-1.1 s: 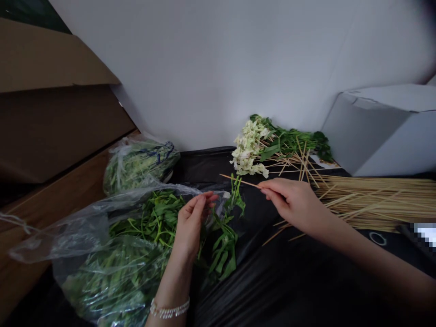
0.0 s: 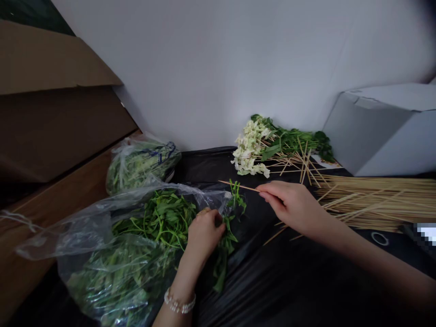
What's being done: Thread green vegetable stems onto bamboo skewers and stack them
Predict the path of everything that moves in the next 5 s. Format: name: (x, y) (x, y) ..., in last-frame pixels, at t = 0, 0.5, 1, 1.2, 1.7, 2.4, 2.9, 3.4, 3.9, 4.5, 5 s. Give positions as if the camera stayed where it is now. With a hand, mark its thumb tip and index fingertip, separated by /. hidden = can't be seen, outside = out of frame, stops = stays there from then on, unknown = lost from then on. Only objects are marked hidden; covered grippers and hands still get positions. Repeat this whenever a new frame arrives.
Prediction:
bamboo skewer with greens: (242, 186) (241, 188) (237, 195) (236, 198) (236, 199) (235, 202) (234, 206) (241, 191) (252, 174) (248, 179) (237, 196)
thin green vegetable stem: (238, 199) (237, 200) (234, 206) (234, 209) (233, 210) (232, 215) hidden hidden hidden hidden hidden
leafy green vegetable stem: (224, 249) (219, 232) (215, 227) (214, 228) (214, 228) (216, 232) (222, 230) (231, 212) hidden hidden hidden
leafy green vegetable stem: hidden hidden hidden hidden hidden hidden hidden hidden (227, 229) (222, 218) (219, 216)
left hand: (221, 223)/(222, 223) (216, 202)/(213, 199) (210, 197)/(207, 192) (211, 198)/(208, 194) (211, 198)/(208, 195) (213, 203)/(210, 201) (225, 208)/(221, 206) (226, 207)/(223, 204) (231, 240)/(236, 238) (215, 202)/(213, 201) (214, 198)/(209, 193)
right hand: (263, 194)/(255, 193) (262, 196)/(253, 195) (258, 201)/(250, 203) (257, 204)/(249, 206) (258, 204)/(248, 206) (256, 208)/(246, 208) (254, 212)/(245, 213) (262, 198)/(252, 199) (273, 183)/(263, 180) (270, 187)/(259, 185) (259, 203)/(250, 203)

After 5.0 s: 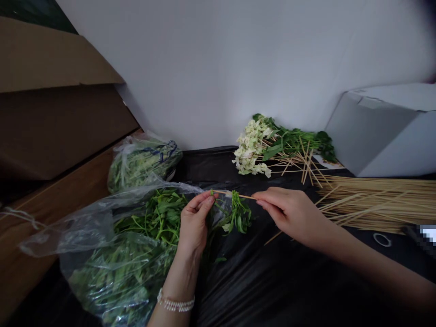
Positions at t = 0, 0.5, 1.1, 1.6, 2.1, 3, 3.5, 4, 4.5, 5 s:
bamboo skewer with greens: (238, 195) (238, 199) (237, 201) (237, 201) (236, 205) (257, 170) (255, 171) (241, 189) (237, 198) (238, 200)
leafy green vegetable stem: (221, 215) (221, 216) (222, 218) (222, 218) (227, 223) hidden hidden hidden hidden hidden
leafy green vegetable stem: hidden hidden hidden hidden hidden hidden (242, 224) (221, 218) (220, 221) (220, 222)
left hand: (216, 197)/(211, 192) (215, 198)/(210, 193) (217, 199)/(210, 193) (217, 200)/(213, 197) (228, 205)/(223, 204) (230, 216)/(230, 220) (247, 225)/(254, 223) (213, 197)/(208, 191) stops
right hand: (261, 202)/(252, 203) (259, 204)/(250, 205) (258, 206)/(249, 208) (258, 207)/(248, 209) (255, 211)/(245, 212) (282, 176)/(272, 173) (278, 180)/(267, 177) (265, 196)/(254, 196) (260, 204)/(251, 206) (260, 205)/(250, 207)

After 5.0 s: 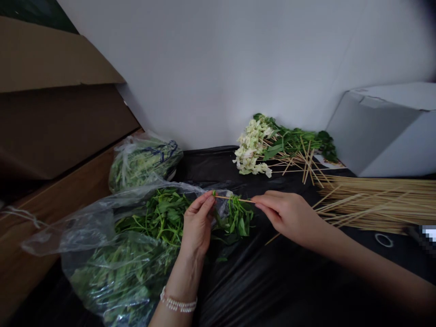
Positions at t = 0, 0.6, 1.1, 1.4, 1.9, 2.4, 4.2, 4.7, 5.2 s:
bamboo skewer with greens: (238, 200) (239, 199) (238, 199) (238, 199) (236, 203) (244, 187) (245, 188) (260, 168) (276, 157)
left hand: (216, 198)/(211, 193) (214, 197)/(210, 192) (217, 198)/(211, 194) (215, 197)/(213, 194) (227, 202)/(225, 203) (229, 213)/(225, 201) (139, 194)/(154, 181) unknown
right hand: (261, 205)/(251, 207) (260, 205)/(250, 206) (261, 205)/(251, 207) (260, 205)/(250, 207) (257, 209)/(247, 211) (267, 195)/(256, 193) (271, 197)/(261, 194) (290, 178)/(277, 176) (299, 166)/(289, 164)

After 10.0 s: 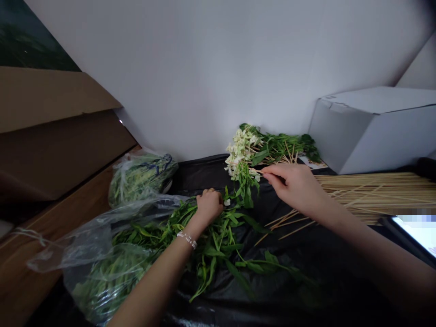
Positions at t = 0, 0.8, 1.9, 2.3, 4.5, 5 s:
bamboo skewer with greens: (249, 168) (248, 169) (237, 179) (237, 179) (242, 174) (242, 172)
green stem with yellowish leaf: (227, 193) (209, 171) (220, 192) (224, 202) (199, 234) (203, 228)
left hand: (220, 204)/(222, 205) (207, 166)/(202, 166) (220, 182)/(214, 175) (230, 212)/(224, 214) (192, 238)/(200, 238) (201, 229)/(201, 230)
right hand: (267, 175)/(259, 176) (266, 175)/(260, 177) (245, 196)/(243, 200) (247, 194)/(244, 199) (254, 187)/(249, 190) (254, 187)/(249, 190)

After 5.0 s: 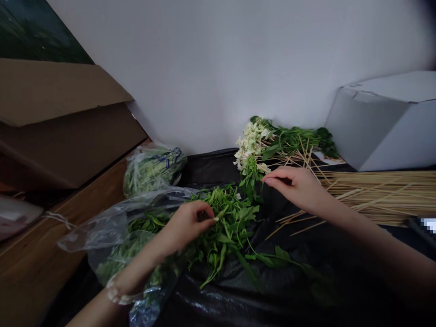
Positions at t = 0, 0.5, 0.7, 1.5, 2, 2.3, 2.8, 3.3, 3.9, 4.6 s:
bunch of leafy greens: (222, 228) (222, 228) (222, 228) (221, 224) (214, 212) (215, 216) (210, 217) (216, 224) stops

